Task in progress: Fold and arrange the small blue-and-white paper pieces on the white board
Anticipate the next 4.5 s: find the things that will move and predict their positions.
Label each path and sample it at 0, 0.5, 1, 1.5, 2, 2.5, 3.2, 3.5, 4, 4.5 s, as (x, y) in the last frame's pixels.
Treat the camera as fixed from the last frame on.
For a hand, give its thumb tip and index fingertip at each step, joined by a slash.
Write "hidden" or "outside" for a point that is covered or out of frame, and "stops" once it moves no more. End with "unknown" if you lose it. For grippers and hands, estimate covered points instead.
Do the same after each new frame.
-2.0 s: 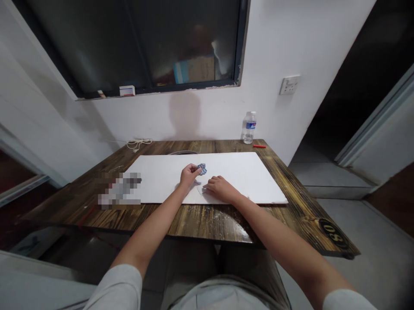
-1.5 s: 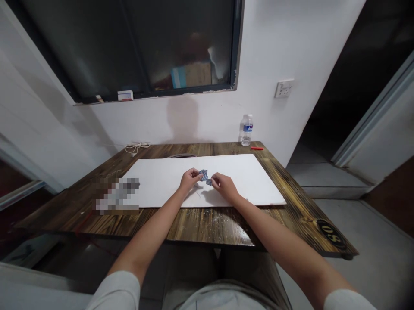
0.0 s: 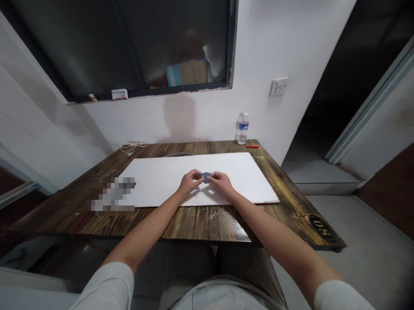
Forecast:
stack of blue-and-white paper pieces: (206, 177) (209, 176) (207, 178) (200, 186) (195, 192) (202, 183) (205, 178) (205, 178) (203, 181) (206, 177)
left hand: (206, 179)/(202, 177) (196, 194)/(199, 187) (195, 205)/(196, 206) (195, 195)/(193, 196) (194, 192)/(190, 195) (192, 193)/(189, 185) (187, 205)/(190, 205) (185, 204)/(190, 201) (199, 185)/(202, 184) (203, 175)/(203, 173)
right hand: (206, 177)/(210, 180) (208, 176)/(211, 179) (207, 177)/(211, 181) (201, 187)/(204, 189) (195, 196)/(199, 194) (200, 184)/(205, 184) (204, 179)/(208, 180) stops

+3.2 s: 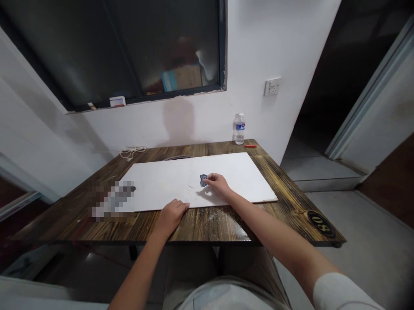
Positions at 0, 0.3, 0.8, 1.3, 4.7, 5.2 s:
stack of blue-and-white paper pieces: (204, 180) (204, 180) (201, 183) (204, 179) (205, 180) (210, 174)
left hand: (187, 208)/(190, 207) (184, 207)/(190, 203) (198, 187)/(201, 186) (201, 177)/(201, 175) unknown
right hand: (202, 181)/(207, 181) (202, 181)/(207, 182) (201, 185)/(205, 184) (202, 182)/(206, 182) (204, 181)/(209, 182) (209, 175)/(212, 177)

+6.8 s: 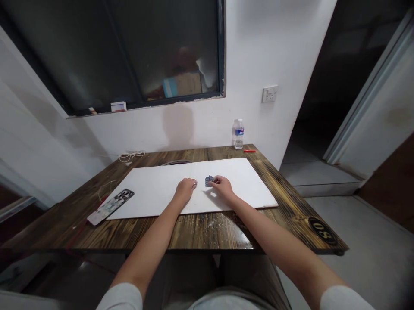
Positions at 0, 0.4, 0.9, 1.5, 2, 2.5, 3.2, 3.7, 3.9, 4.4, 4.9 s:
left hand: (195, 186)/(197, 185) (194, 186)/(197, 186) (195, 186)/(197, 187) (195, 187)/(197, 188) (194, 188)/(200, 186) (195, 187)/(199, 186) (189, 186)/(194, 183) (206, 187)/(202, 185) (205, 186)/(204, 185) stops

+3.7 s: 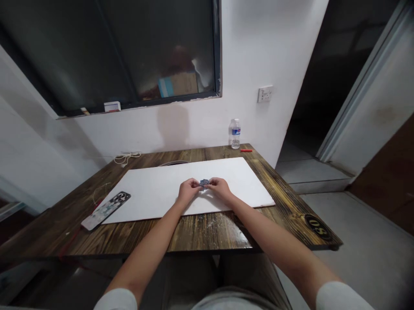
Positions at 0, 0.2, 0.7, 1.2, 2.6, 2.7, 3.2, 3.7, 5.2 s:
left hand: (204, 187)/(200, 185) (204, 187)/(202, 186) (205, 188)/(204, 188) (203, 188)/(203, 188) (204, 188)/(207, 186) (203, 187)/(206, 185) (202, 187)/(204, 186) (202, 187)/(204, 188) (204, 190)/(208, 180)

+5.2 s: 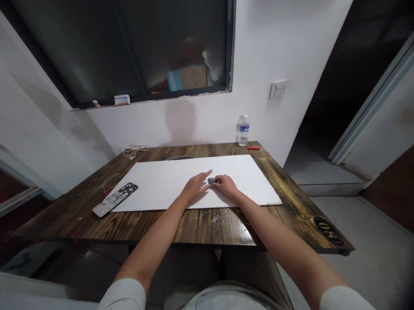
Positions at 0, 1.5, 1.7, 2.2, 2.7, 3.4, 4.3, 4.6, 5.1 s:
stack of blue-and-white paper pieces: (211, 181) (207, 179) stops
blue-and-white paper piece: hidden hidden hidden hidden hidden hidden hidden (214, 176) (226, 178)
left hand: (209, 185)/(213, 175) (210, 182)/(207, 184) (210, 182)/(208, 184) (209, 182)/(207, 183) (209, 181)/(208, 184) (205, 177)/(203, 180) (209, 181)/(207, 183) (208, 180)/(205, 184) (207, 178)/(203, 182)
right hand: (211, 184)/(213, 184) (208, 183)/(211, 182) (209, 181)/(212, 183) (211, 178)/(212, 183) (209, 181)/(214, 183) (222, 177)/(223, 174) (212, 178)/(214, 181) (217, 174)/(217, 178) (228, 176)/(231, 179)

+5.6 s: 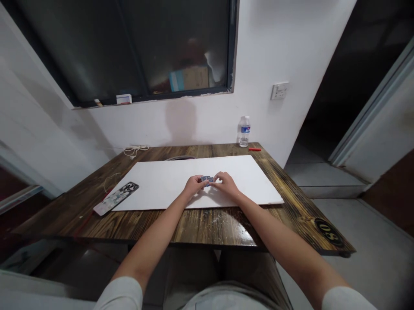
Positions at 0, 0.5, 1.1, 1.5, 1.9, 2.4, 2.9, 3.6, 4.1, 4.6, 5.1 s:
blue-and-white paper strip: hidden hidden hidden hidden hidden hidden hidden (227, 177) (235, 173) (238, 173) hidden
right hand: (209, 181)/(213, 183) (226, 170)/(225, 174) (212, 179)/(217, 180) (210, 181)/(214, 183) (212, 179)/(215, 183) (228, 174)/(229, 178) (210, 181)/(214, 182) (227, 175)/(228, 175) (236, 175)/(234, 177) (210, 182)/(213, 184) (221, 180)/(224, 180)

